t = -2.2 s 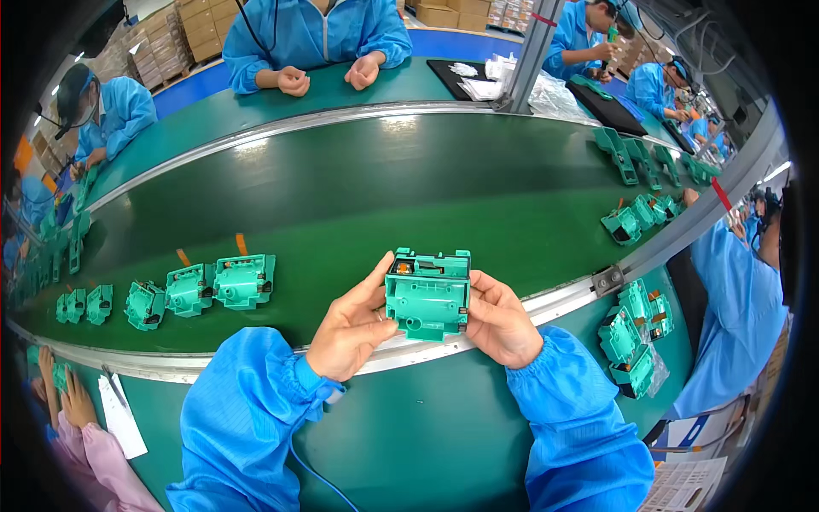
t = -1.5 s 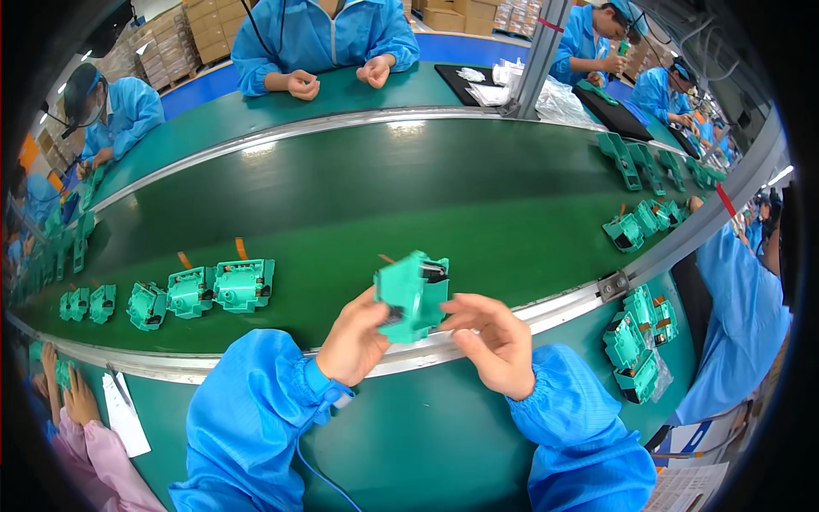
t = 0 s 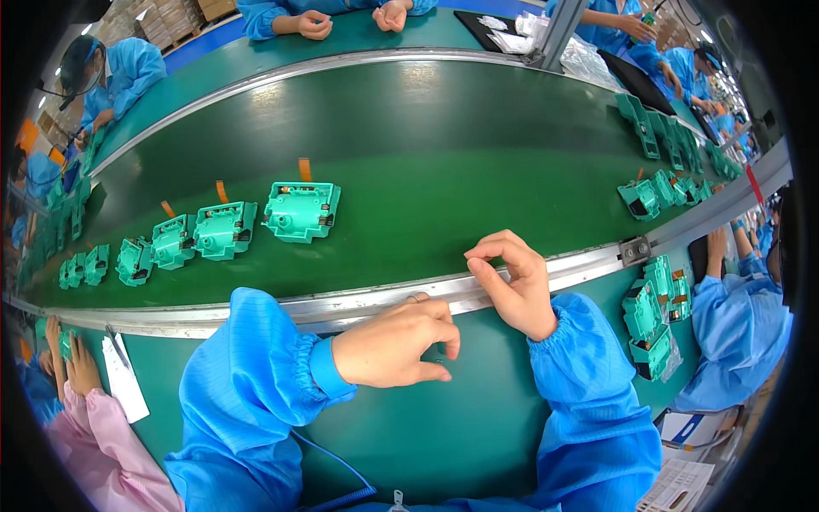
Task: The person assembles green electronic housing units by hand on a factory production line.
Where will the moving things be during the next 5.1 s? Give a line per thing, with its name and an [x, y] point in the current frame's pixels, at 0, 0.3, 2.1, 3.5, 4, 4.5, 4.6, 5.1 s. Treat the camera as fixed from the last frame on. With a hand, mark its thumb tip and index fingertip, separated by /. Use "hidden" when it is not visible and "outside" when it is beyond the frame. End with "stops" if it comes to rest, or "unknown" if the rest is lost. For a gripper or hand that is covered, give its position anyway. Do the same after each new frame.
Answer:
left hand: [446, 378]/[446, 363] [443, 356]/[448, 347] [426, 266]/[437, 240] [401, 259]/[394, 253] [388, 249]/[386, 229] [379, 242]/[383, 220] [388, 245]/[395, 219] [410, 246]/[420, 225]

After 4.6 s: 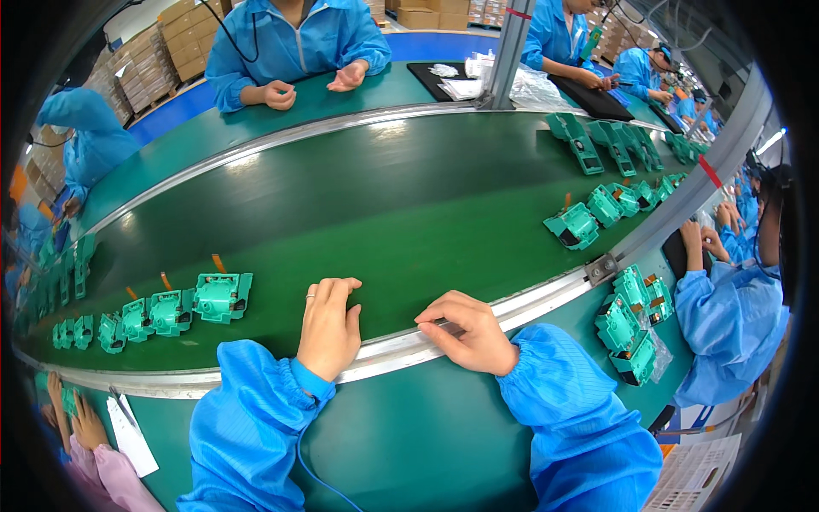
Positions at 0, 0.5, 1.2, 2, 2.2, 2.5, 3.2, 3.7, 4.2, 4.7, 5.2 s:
green housing with orange ribbon cable: [572, 227] [573, 222] [501, 225] [403, 312] [401, 311] [396, 312] [399, 303] [401, 323] [410, 311] [419, 320] [426, 323]
left hand: [352, 309]/[354, 287] [368, 310]/[373, 292] [405, 334]/[406, 305] [377, 334]/[385, 284] [377, 339]/[387, 284] [377, 341]/[387, 287] [386, 342]/[386, 284] [390, 349]/[397, 298] [395, 350]/[388, 287] [397, 354]/[393, 293] [398, 355]/[393, 295]
right hand: [426, 327]/[425, 321] [544, 224]/[584, 199] [485, 252]/[515, 211] [421, 350]/[446, 265] [422, 350]/[447, 264] [420, 352]/[443, 269] [445, 331]/[434, 267] [452, 344]/[429, 305] [436, 340]/[434, 294] [436, 344]/[435, 304] [438, 345]/[444, 311]

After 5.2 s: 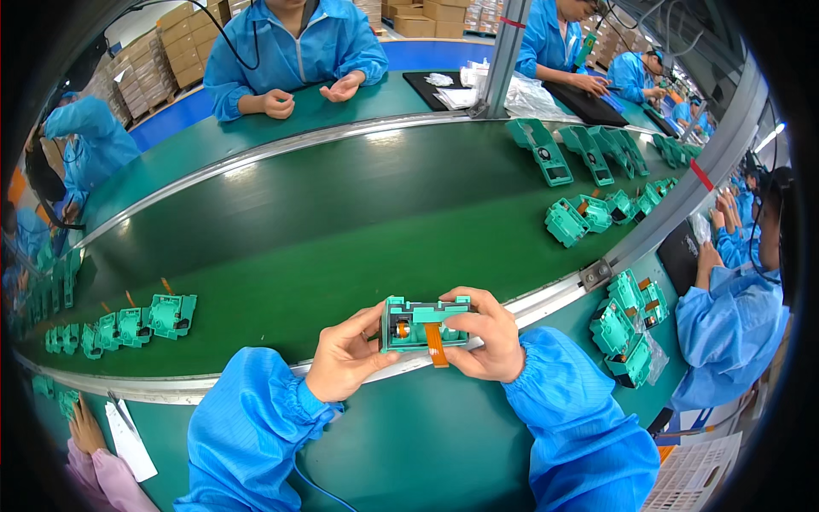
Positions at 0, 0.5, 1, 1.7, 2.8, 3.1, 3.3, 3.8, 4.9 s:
green housing with orange ribbon cable: [425, 325] [424, 324] [424, 324] [418, 322] [440, 324] [425, 318] [416, 320] [395, 343] [283, 290]
green housing with orange ribbon cable: [566, 223] [566, 223] [566, 223] [566, 223] [566, 223] [566, 223] [566, 223] [566, 223] [507, 239]
left hand: [397, 359]/[392, 301] [397, 360]/[393, 302] [402, 366]/[393, 303] [402, 373]/[393, 301] [404, 358]/[397, 294] [415, 367]/[390, 283] [408, 362]/[384, 286] [334, 326]/[410, 318] [406, 351]/[400, 315]
right hand: [436, 349]/[441, 316] [439, 346]/[437, 310] [439, 344]/[448, 296] [439, 336]/[442, 290] [434, 364]/[466, 285] [431, 367]/[453, 287] [429, 371]/[438, 303] [436, 375]/[454, 297] [495, 265]/[521, 220]

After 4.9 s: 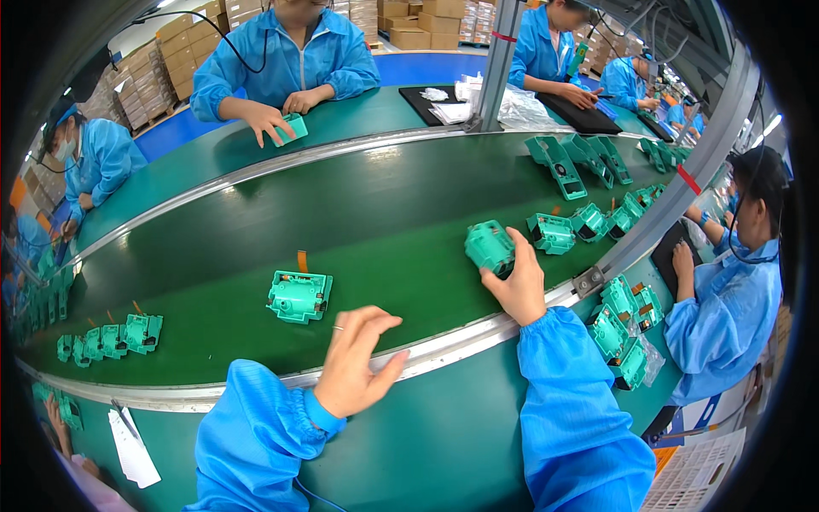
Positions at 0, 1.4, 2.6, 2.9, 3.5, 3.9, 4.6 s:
green housing with orange ribbon cable: [491, 248] [414, 309] [418, 313] [419, 312] [418, 311] [422, 308] [424, 304]
left hand: [397, 353]/[392, 319] [397, 345]/[379, 282] stops
right hand: [485, 273]/[510, 230] [458, 335]/[454, 275] [457, 331]/[450, 295] [457, 327]/[450, 294] [454, 331]/[448, 291] [456, 325]/[448, 287] [461, 321]/[452, 269]

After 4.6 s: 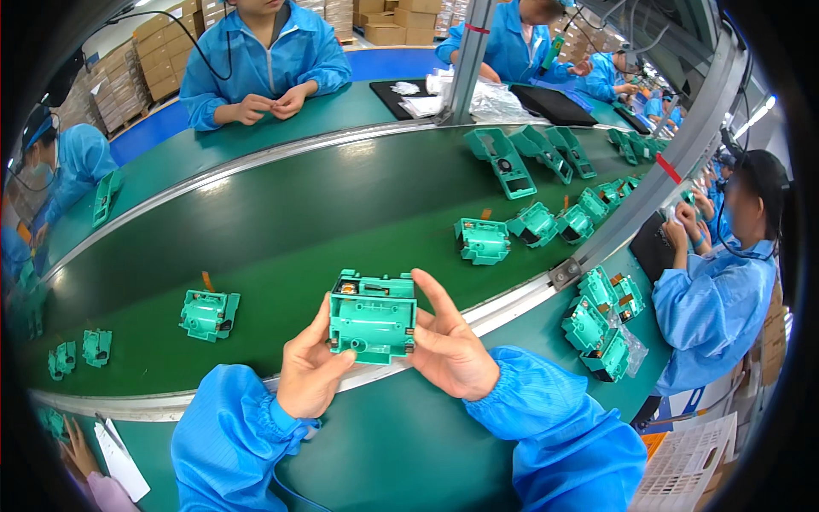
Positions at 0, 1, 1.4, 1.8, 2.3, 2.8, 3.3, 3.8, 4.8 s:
green housing with orange ribbon cable: [372, 316] [381, 314] [385, 315] [397, 311] [395, 318] [358, 345] [312, 289] [255, 300] [255, 300]
green housing with orange ribbon cable: [482, 241] [482, 241] [482, 241] [482, 241] [482, 241] [482, 241] [482, 241] [438, 284] [417, 319]
left hand: [356, 358]/[336, 294] [356, 352]/[347, 291] [363, 359]/[346, 293] [377, 361]/[353, 293] [413, 389]/[350, 292] [298, 325]/[370, 316] [312, 298]/[293, 273] [355, 332]/[335, 274] [380, 363]/[371, 286]
right hand: [416, 330]/[409, 274] [415, 338]/[414, 276] [426, 320]/[423, 275] [440, 303]/[427, 265] [425, 353]/[425, 284] [436, 345]/[447, 298] [466, 269]/[500, 211] [449, 314]/[456, 249] [441, 347]/[442, 287]

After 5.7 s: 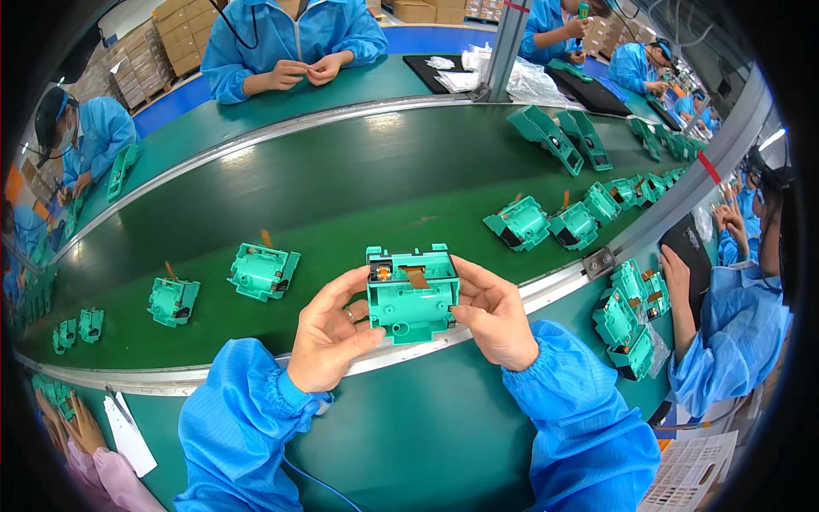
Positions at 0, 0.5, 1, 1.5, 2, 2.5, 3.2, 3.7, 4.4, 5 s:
green housing with orange ribbon cable: [412, 294] [411, 299] [417, 308] [432, 289] [407, 307] [389, 280] [293, 263] [279, 263] stops
green housing with orange ribbon cable: [518, 223] [518, 223] [518, 223] [518, 223] [518, 223] [518, 223] [505, 239] [476, 266] [377, 289] [375, 284]
left hand: [384, 338]/[367, 265] [377, 335]/[368, 261] [382, 346]/[374, 271] [418, 355]/[399, 266] [353, 291]/[408, 275] [395, 293]/[389, 251] [351, 268]/[321, 223] [456, 300]/[434, 232] [350, 322]/[339, 257] [346, 316]/[333, 252]
right hand: [452, 310]/[442, 253] [451, 314]/[434, 268] [466, 309]/[439, 293] [487, 310]/[466, 274] [463, 329]/[475, 269] [496, 274]/[514, 226] [502, 269]/[528, 206] [472, 304]/[501, 234] [391, 332]/[406, 264] [410, 295]/[405, 250]

